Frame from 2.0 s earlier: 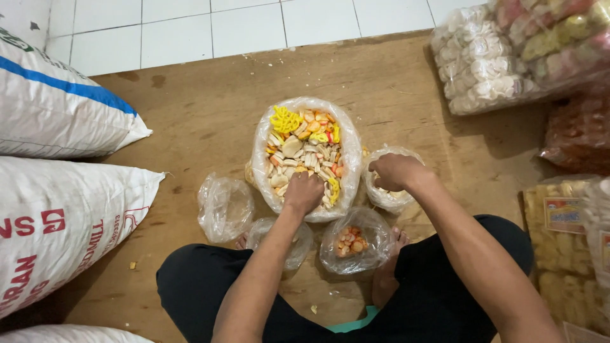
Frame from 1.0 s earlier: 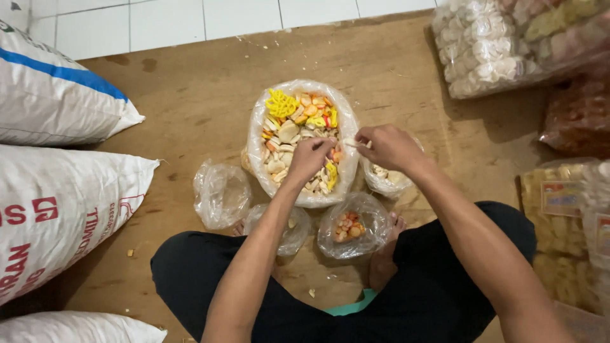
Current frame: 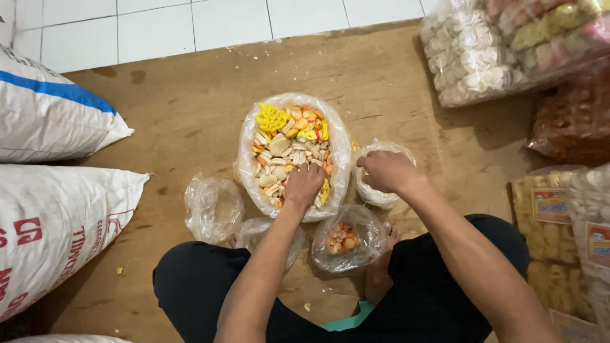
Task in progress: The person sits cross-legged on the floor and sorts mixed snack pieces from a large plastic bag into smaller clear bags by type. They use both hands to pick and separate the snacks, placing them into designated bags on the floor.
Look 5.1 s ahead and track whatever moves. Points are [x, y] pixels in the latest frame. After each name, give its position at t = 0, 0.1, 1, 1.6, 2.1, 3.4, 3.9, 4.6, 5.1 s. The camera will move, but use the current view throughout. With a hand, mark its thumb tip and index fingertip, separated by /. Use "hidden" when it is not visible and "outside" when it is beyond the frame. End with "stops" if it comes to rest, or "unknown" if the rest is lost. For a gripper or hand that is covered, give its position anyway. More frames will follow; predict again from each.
left hand: [316, 177]/[318, 174] [315, 175]/[317, 173] [324, 179]/[324, 172] [324, 179]/[323, 162] [311, 199]/[312, 188] [300, 196]/[302, 198] [306, 201]/[302, 193] [313, 197]/[311, 181] [310, 191]/[308, 183]
right hand: [366, 180]/[362, 169] [365, 180]/[360, 170] [336, 180]/[335, 171] [367, 171]/[363, 166] [380, 173]/[375, 162] [354, 182]/[347, 173] [345, 183]/[339, 174] [319, 194]/[317, 186] [319, 195]/[316, 180]

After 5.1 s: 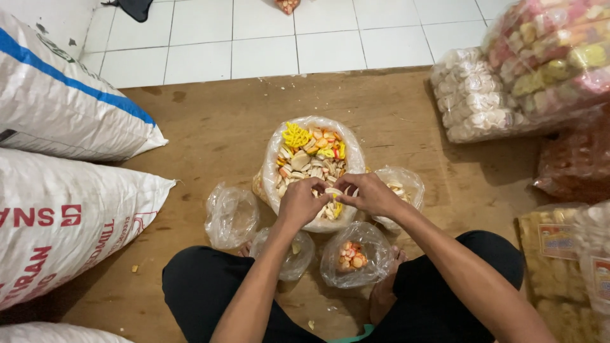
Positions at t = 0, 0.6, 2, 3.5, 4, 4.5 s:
left hand: [329, 197]/[327, 190] [334, 211]/[331, 206] [313, 215]/[306, 204] [319, 197]/[317, 186] [320, 210]/[322, 207] [322, 207]/[320, 196]
right hand: [337, 200]/[334, 188] [346, 205]/[342, 198] [336, 197]/[332, 195] [390, 180]/[385, 171] [378, 183]/[372, 169] [363, 187]/[360, 176]

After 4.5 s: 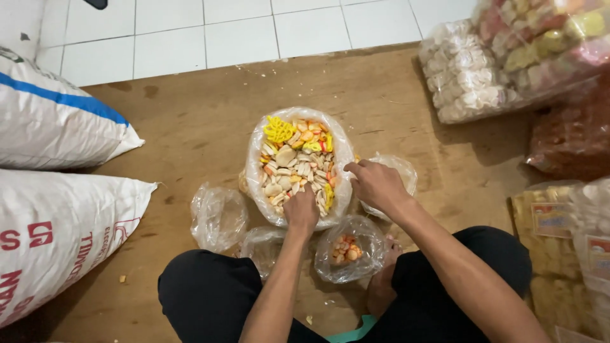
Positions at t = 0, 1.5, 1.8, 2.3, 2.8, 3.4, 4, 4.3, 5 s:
small clear bag of pale crackers: [388, 187] [386, 186] [388, 184] [385, 173] [383, 177] stops
left hand: [311, 205]/[308, 193] [389, 228]/[393, 227] [382, 199]/[368, 189] [393, 203]/[371, 179] [395, 241]/[388, 225] [288, 214]/[283, 202] [284, 210]/[279, 196] [286, 206]/[280, 192] [307, 187]/[305, 158]
right hand: [353, 183]/[348, 172] [401, 184]/[399, 177] [411, 182]/[405, 173] [394, 180]/[396, 164] [385, 170]/[385, 151] [329, 179]/[317, 169] [315, 173]/[310, 164] [305, 186]/[299, 173] [309, 179]/[315, 169]

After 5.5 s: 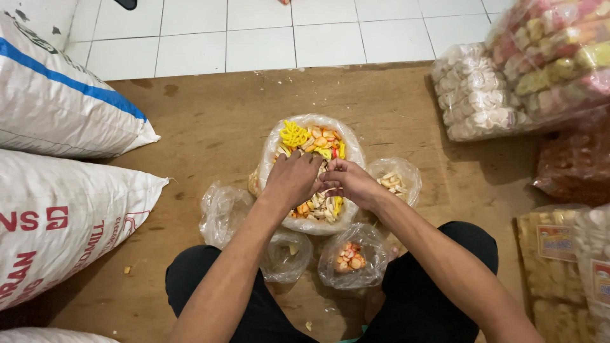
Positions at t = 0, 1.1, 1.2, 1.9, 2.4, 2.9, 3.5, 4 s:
pale flat cracker: hidden hidden hidden [346, 144] [352, 148] [372, 162] hidden hidden
left hand: [322, 180]/[318, 164] [326, 171]/[324, 154] [325, 172]/[324, 155] [317, 182]/[311, 149] [330, 178]/[327, 147] [369, 172]/[359, 165] [387, 225]/[386, 209] [351, 214]/[347, 198]
right hand: [320, 177]/[328, 171] [326, 169]/[326, 159] [326, 170]/[325, 160] [335, 153]/[334, 135] [349, 153]/[346, 137] [375, 162]/[376, 154] [405, 176]/[408, 166] [387, 182]/[383, 171]

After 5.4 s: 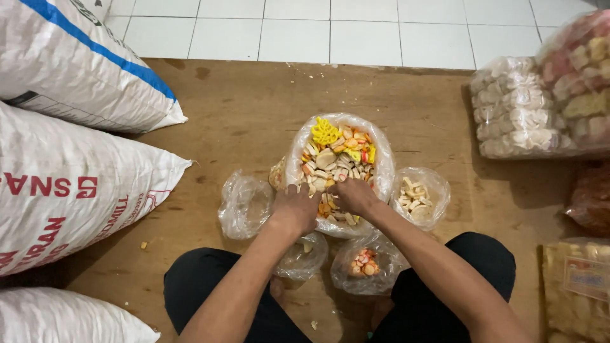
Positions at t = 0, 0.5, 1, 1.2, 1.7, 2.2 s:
left hand: [316, 225]/[317, 197] [333, 221]/[334, 194] [348, 228]/[353, 201] [376, 237]/[379, 219] [420, 259]/[410, 239] [363, 228]/[359, 216]
right hand: [335, 202]/[333, 198] [358, 188]/[354, 183] [423, 193]/[427, 179] [427, 207]/[429, 183] [427, 222]/[418, 196] [370, 191]/[366, 185]

